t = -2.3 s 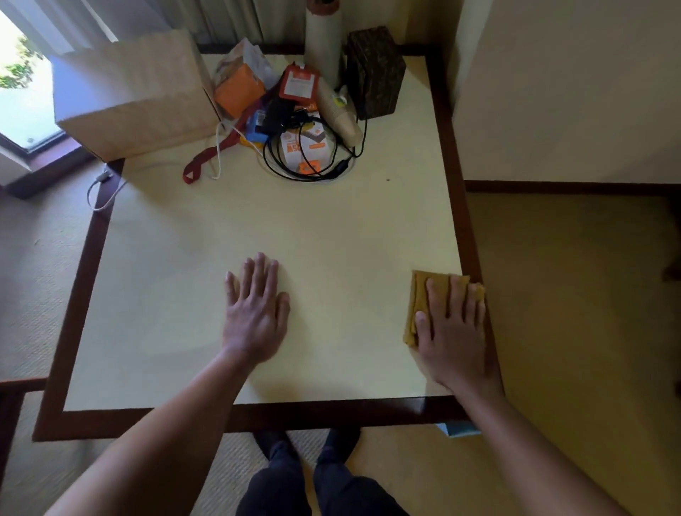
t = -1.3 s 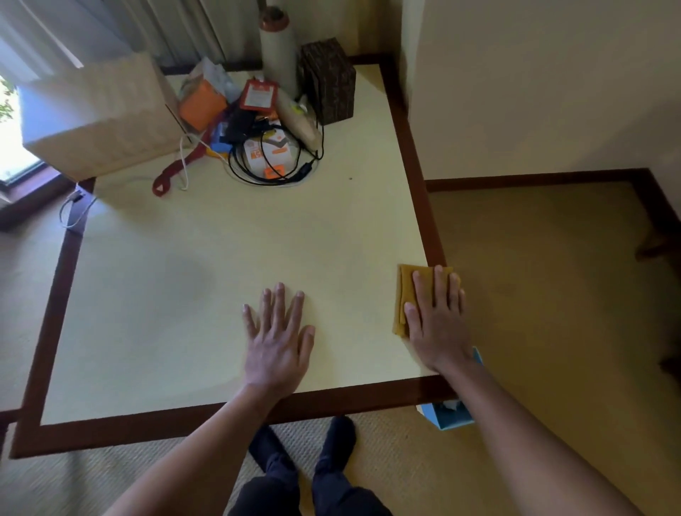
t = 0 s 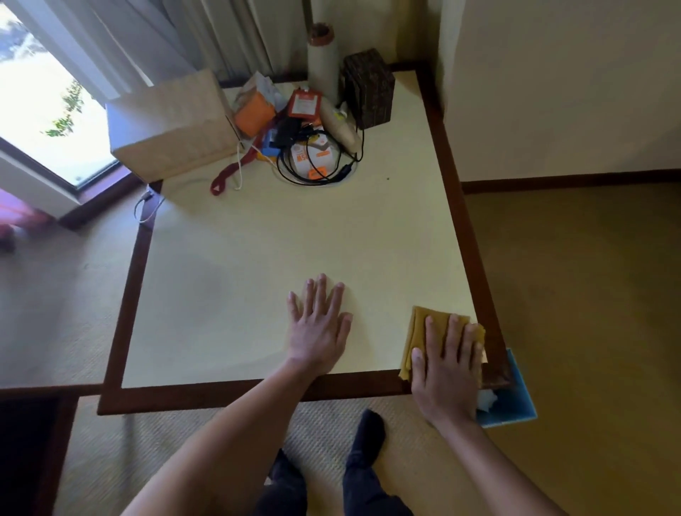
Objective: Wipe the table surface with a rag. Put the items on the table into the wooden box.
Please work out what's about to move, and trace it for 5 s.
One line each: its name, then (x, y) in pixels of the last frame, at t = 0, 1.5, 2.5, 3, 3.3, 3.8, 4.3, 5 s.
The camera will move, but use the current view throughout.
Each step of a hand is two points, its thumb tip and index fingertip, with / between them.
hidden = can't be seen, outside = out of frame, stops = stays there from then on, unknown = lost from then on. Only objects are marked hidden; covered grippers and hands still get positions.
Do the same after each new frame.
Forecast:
yellow folded rag: (439, 345) (150, 352) hidden hidden (159, 338) stops
light wooden box: (172, 126) (172, 126) (178, 123) (118, 105) (215, 183) (305, 272) (320, 291) (327, 294)
left hand: (347, 314)/(338, 282) (96, 306)/(109, 307) (119, 115)/(118, 127) outside/(2, 102) (20, 142)/(108, 190) (205, 288)/(211, 259) (237, 285)/(214, 267) (241, 115)/(231, 116)
right hand: (421, 352)/(438, 323) (134, 321)/(155, 302) (209, 99)/(204, 104) (137, 77)/(143, 46) (253, 202)/(238, 163) (352, 248)/(352, 253) (365, 263)/(382, 249) (312, 146)/(313, 148)

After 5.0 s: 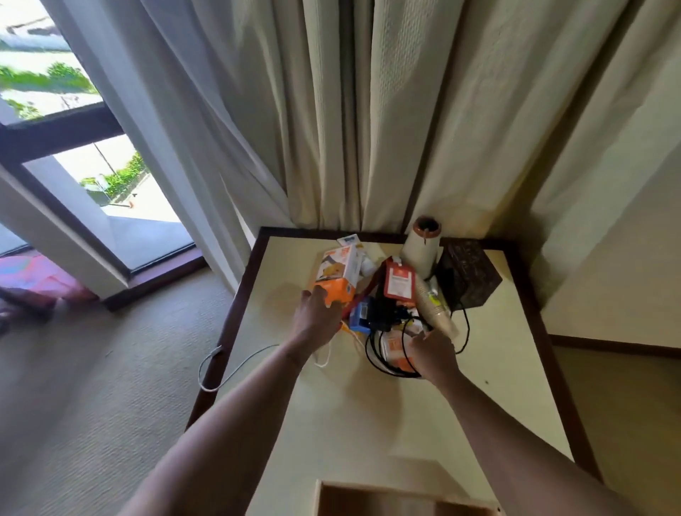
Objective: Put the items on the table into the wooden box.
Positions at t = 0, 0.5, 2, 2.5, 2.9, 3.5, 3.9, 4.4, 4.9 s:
orange and white charger box: (338, 272) (343, 268) outside outside outside outside outside stops
orange and white charger box: (400, 349) (405, 343) outside outside outside outside stops
yellow soap packet: (347, 326) (347, 326) (347, 326) (347, 326) (347, 326) (347, 326) (347, 326) (354, 317) (361, 308)
small blue packet: (360, 316) (360, 316) (360, 316) (360, 316) (360, 316) (360, 316) (360, 316) (368, 319) (385, 303)
left hand: (343, 301)/(329, 293) (353, 274)/(328, 262) outside/(341, 511) outside/(348, 484) outside/(362, 485) outside/(362, 501) (349, 324)/(355, 341) (371, 316)/(373, 298) (357, 320)/(362, 305)
right hand: (412, 344)/(413, 346) (396, 333)/(410, 339) outside outside/(421, 496) outside/(436, 492) outside/(415, 501) (411, 363)/(408, 374) (363, 339)/(373, 299) (375, 300)/(382, 301)

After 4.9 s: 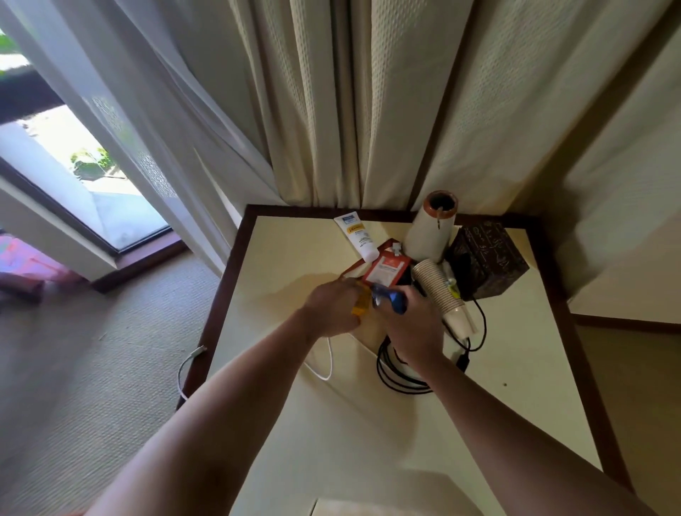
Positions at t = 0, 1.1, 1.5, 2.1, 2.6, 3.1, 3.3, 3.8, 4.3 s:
yellow soap packet: (362, 302) outside outside outside outside outside stops
small blue packet: (390, 298) outside hidden hidden hidden hidden hidden hidden hidden
left hand: (358, 316)/(363, 298) outside outside outside outside outside (432, 474)/(448, 467) (396, 291)/(392, 296) (414, 305)/(396, 290)
right hand: (378, 296)/(387, 296) outside outside outside outside outside (509, 489)/(508, 453) (450, 311)/(448, 297) (445, 312)/(459, 295)

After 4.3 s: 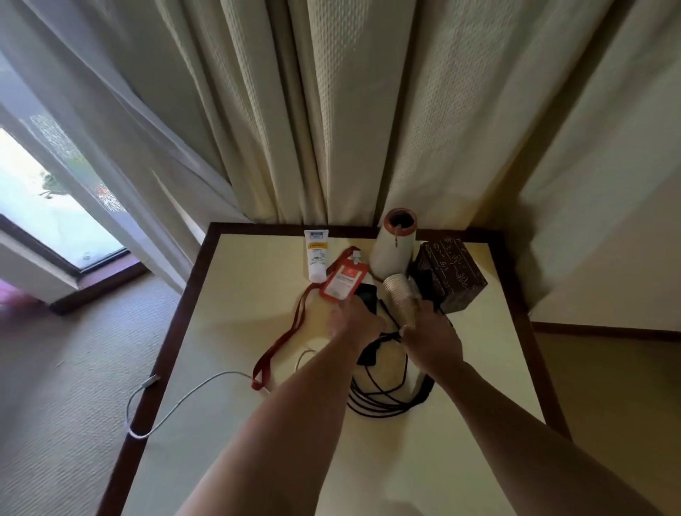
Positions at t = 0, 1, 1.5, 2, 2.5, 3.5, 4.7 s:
black remote control: (366, 319) outside outside outside outside stops
stack of paper cups: (408, 309) outside outside outside outside stops
white cream tube: (316, 254) (316, 254) (316, 254) (316, 254) (316, 254) (314, 245) outside
red badge holder with lanyard: (343, 281) (343, 281) (343, 281) (343, 281) (343, 281) (337, 287) outside
left hand: (377, 323)/(360, 308) outside/(351, 503) outside outside (319, 464)/(333, 457) (324, 259)/(311, 259) outside
right hand: (407, 329)/(421, 311) outside outside outside (404, 464)/(396, 473) (320, 299)/(354, 260) outside

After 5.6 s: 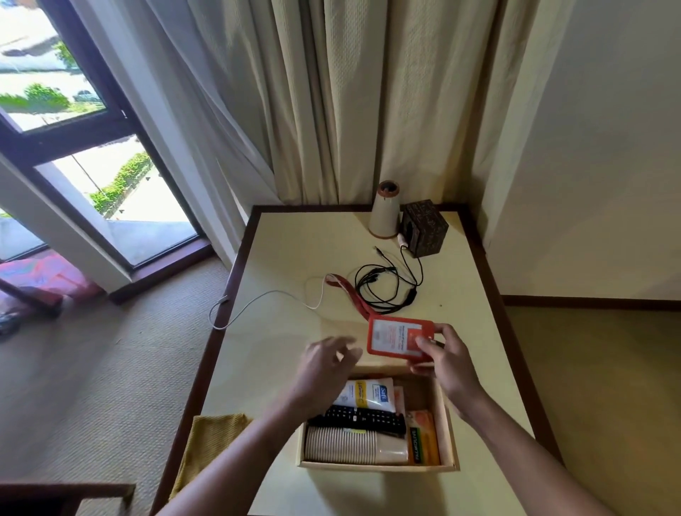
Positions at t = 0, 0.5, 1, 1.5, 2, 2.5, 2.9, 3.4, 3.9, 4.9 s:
red badge holder with lanyard: (400, 337) (377, 243) (360, 326) (355, 276) (378, 310) (391, 315) (397, 342) (431, 391) (423, 401) (424, 384)
left hand: (358, 348)/(357, 335) (349, 252)/(354, 250) (327, 315)/(339, 311) (331, 283)/(334, 275) (351, 314)/(361, 306) (358, 329)/(366, 320) (377, 374)/(374, 350) (350, 368)/(343, 349) (348, 368)/(341, 368) (344, 366)/(340, 369)
right hand: (419, 337)/(419, 334) (407, 270)/(391, 276) (393, 305)/(390, 314) (387, 320)/(371, 321) (416, 293)/(403, 293) (421, 326)/(402, 310) (423, 321)/(417, 313) (444, 382)/(445, 359) (420, 410)/(419, 386) (419, 369)/(428, 365)

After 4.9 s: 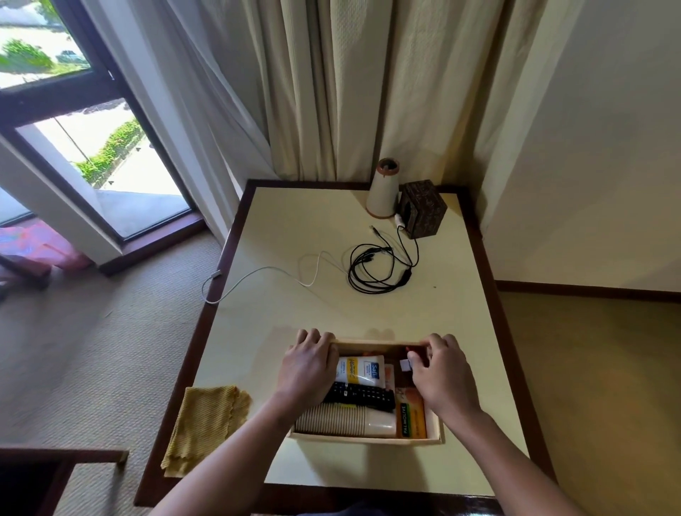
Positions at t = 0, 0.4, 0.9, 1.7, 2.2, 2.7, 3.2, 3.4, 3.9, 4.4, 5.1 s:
coiled black cable: (379, 268) (379, 268) (372, 233) (377, 224) (379, 222) (344, 328) (322, 336) (321, 335) (328, 299) (324, 296) (332, 271)
small white bottle: (399, 221) (399, 221) (391, 216) (380, 207) (414, 274) (400, 372) (401, 378) (402, 380) (403, 387) stops
left hand: (338, 342)/(333, 345) (338, 317)/(333, 333) (368, 247)/(359, 248) (361, 250)/(362, 242) (360, 222)/(358, 223) (334, 323)/(332, 318) (325, 336)/(327, 327) (330, 342)/(330, 327) (334, 268)/(344, 268) (343, 218)/(349, 231) (323, 195)/(341, 192)
right hand: (411, 347)/(421, 343) (420, 293)/(417, 295) (388, 218)/(389, 214) (382, 221)/(387, 218) (406, 284)/(410, 271) (408, 386)/(404, 380) (400, 377)/(405, 377) (402, 382)/(405, 382) (340, 334)/(361, 271) (358, 256)/(351, 265) (351, 323)/(350, 285)

